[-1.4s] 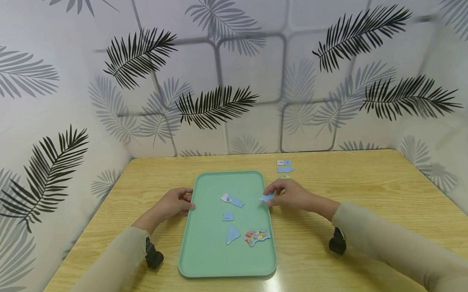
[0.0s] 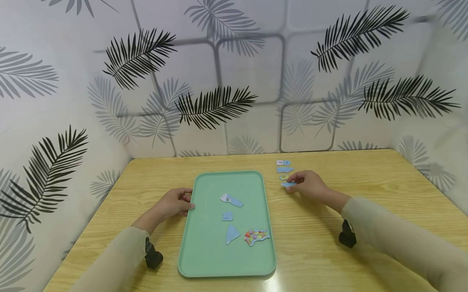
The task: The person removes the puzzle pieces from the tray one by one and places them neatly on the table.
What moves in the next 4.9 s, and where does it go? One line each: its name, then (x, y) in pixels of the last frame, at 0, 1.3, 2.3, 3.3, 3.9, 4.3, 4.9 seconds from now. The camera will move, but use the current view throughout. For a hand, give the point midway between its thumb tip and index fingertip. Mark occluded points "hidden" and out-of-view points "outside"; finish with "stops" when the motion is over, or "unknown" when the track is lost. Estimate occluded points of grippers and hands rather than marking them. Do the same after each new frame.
right hand: (284, 183) (284, 182) (284, 181) (278, 183) (268, 201) (262, 212) (258, 222)

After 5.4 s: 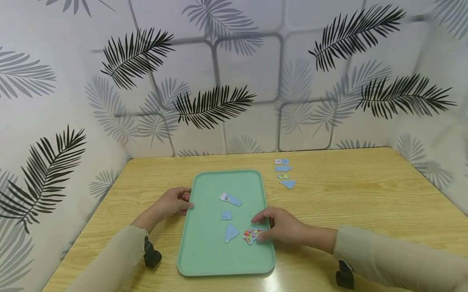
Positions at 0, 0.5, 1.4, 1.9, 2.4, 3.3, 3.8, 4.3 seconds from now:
multicolored puzzle piece: (254, 236) (254, 236) (254, 234) (254, 229) (262, 218) (283, 202) (290, 196) (290, 195)
right hand: (255, 224) (253, 226) (254, 226) (254, 221) (261, 212) (280, 198) (287, 191) (286, 191)

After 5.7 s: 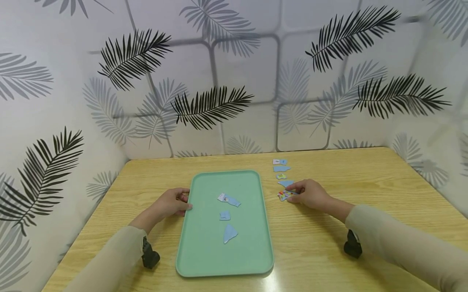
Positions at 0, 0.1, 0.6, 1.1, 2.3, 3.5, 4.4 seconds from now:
right hand: (284, 191) (284, 191) (284, 191) (283, 188) (252, 186) (231, 195) (230, 197)

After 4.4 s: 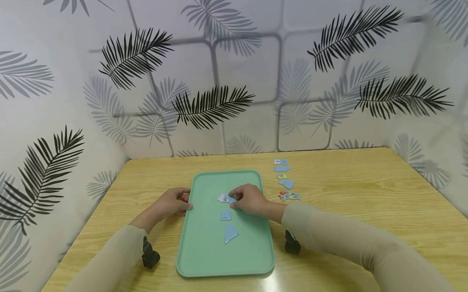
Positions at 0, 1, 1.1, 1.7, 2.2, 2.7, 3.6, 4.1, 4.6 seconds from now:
long blue and white puzzle piece: (229, 200) (229, 197) (230, 196) (243, 191) (254, 194) (272, 197) (291, 207) stops
right hand: (231, 197) (232, 195) (234, 194) (245, 189) (257, 191) (272, 193) (290, 201) stops

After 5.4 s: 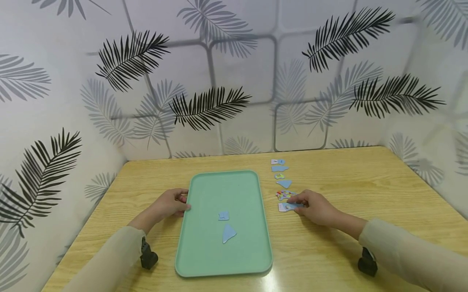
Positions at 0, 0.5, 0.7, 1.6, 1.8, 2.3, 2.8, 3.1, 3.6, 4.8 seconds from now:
right hand: (289, 201) (288, 201) (287, 198) (256, 204) (248, 209) (234, 218) (230, 222) (229, 224) (230, 226) (237, 223)

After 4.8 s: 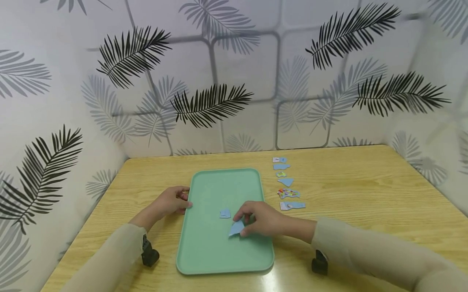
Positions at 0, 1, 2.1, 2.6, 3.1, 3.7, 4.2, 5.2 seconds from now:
blue pointed wedge puzzle piece: (237, 228) (268, 217) (288, 216) (290, 217) (291, 218) (291, 217) (291, 216) hidden
right hand: (238, 222) (266, 213) (285, 211) (286, 213) (286, 213) (287, 213) (286, 208) (243, 200)

